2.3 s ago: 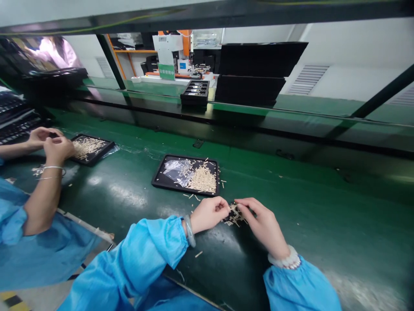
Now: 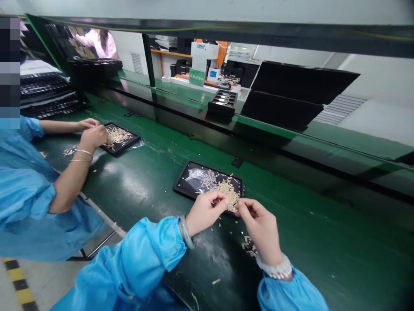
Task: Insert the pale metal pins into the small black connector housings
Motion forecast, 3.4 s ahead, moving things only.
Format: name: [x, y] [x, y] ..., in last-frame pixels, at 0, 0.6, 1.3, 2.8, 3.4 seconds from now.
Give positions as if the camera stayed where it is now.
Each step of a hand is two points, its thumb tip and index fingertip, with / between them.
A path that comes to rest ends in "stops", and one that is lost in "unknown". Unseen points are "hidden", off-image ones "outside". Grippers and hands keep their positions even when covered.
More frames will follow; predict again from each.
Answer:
right hand: [240, 203]/[237, 203] [238, 203]/[237, 204] [244, 201]/[241, 202] [235, 209]/[231, 209] [241, 202]/[236, 197]

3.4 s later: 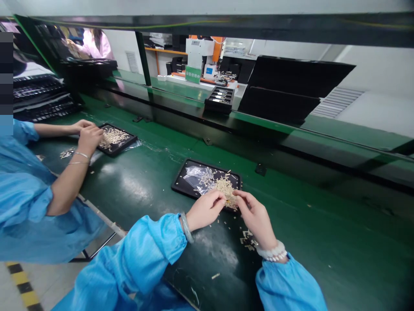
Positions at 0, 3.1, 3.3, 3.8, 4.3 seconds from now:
left hand: [224, 200]/[225, 205] [236, 209]/[237, 205] [240, 215]/[241, 206] stops

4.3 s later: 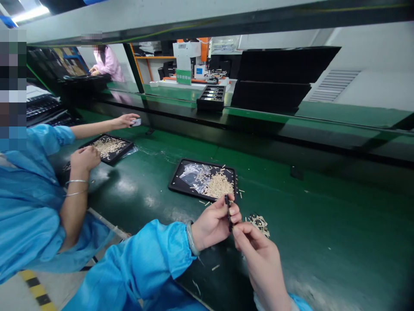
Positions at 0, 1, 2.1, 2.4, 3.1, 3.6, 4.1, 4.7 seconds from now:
small black connector housing: [228, 213] [228, 213] [230, 212] [230, 212] [229, 213] [229, 214] [229, 214] [240, 224]
left hand: [232, 206]/[233, 199] [232, 209]/[233, 200] [232, 202]/[230, 204] [231, 203]/[230, 204] [228, 205]/[226, 204] [228, 209]/[224, 206] [234, 205]/[231, 197] [240, 219]/[239, 224]
right hand: [235, 229]/[234, 237] [235, 228]/[234, 236] [239, 227]/[236, 236] [243, 229]/[239, 239] [244, 229]/[242, 236] [245, 236]/[240, 234] [251, 236]/[240, 224] [251, 229]/[250, 219]

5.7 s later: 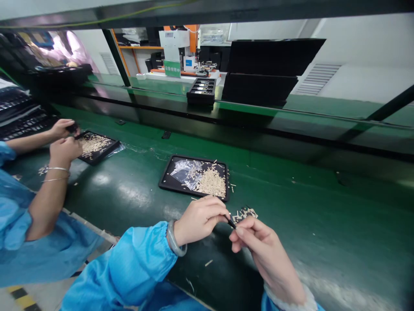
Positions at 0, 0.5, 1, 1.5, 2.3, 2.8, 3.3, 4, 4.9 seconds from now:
small black connector housing: [230, 222] [228, 218] [266, 180] [275, 187] hidden hidden hidden hidden hidden
left hand: [226, 215]/[231, 221] [226, 213]/[230, 219] [218, 206]/[227, 201] [223, 213]/[231, 210] [231, 217]/[233, 218] [233, 216]/[231, 215] [238, 215]/[237, 212] [241, 214]/[240, 215] [215, 193]/[217, 198]
right hand: [236, 227]/[239, 232] [245, 216]/[233, 220] [261, 191]/[256, 186] [276, 203]/[272, 203] [272, 207]/[267, 205] [246, 215]/[241, 217] [246, 210]/[245, 217] [246, 212]/[245, 218] [236, 187]/[233, 187]

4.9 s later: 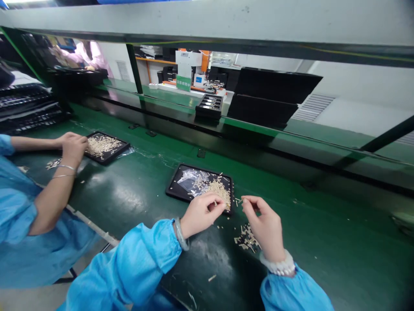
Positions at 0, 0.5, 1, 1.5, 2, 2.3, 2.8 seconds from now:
left hand: [224, 205]/[225, 210] [219, 198]/[219, 202] [219, 202]/[223, 203] [220, 203]/[221, 205] [216, 197]/[216, 201] [217, 199]/[217, 205] [218, 200]/[219, 206]
right hand: [244, 201]/[240, 201] [231, 199]/[227, 197] [226, 204]/[222, 204] [226, 203]/[223, 205] [234, 199]/[229, 198] [232, 198]/[228, 196] [227, 199]/[223, 199]

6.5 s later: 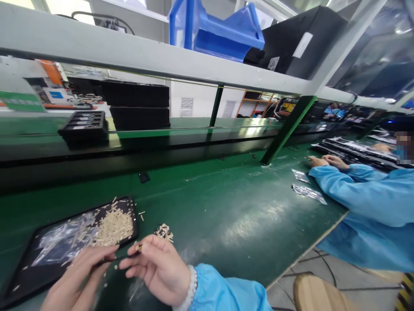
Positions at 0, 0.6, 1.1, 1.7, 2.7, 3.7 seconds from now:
small black connector housing: [125, 251] [115, 260] [116, 265] [116, 266] [114, 266] [114, 269]
right hand: [146, 246]/[139, 250] [135, 264]/[140, 277] [130, 272]/[135, 283] [129, 274]/[135, 282] [134, 273]/[138, 285] [138, 277]/[139, 282]

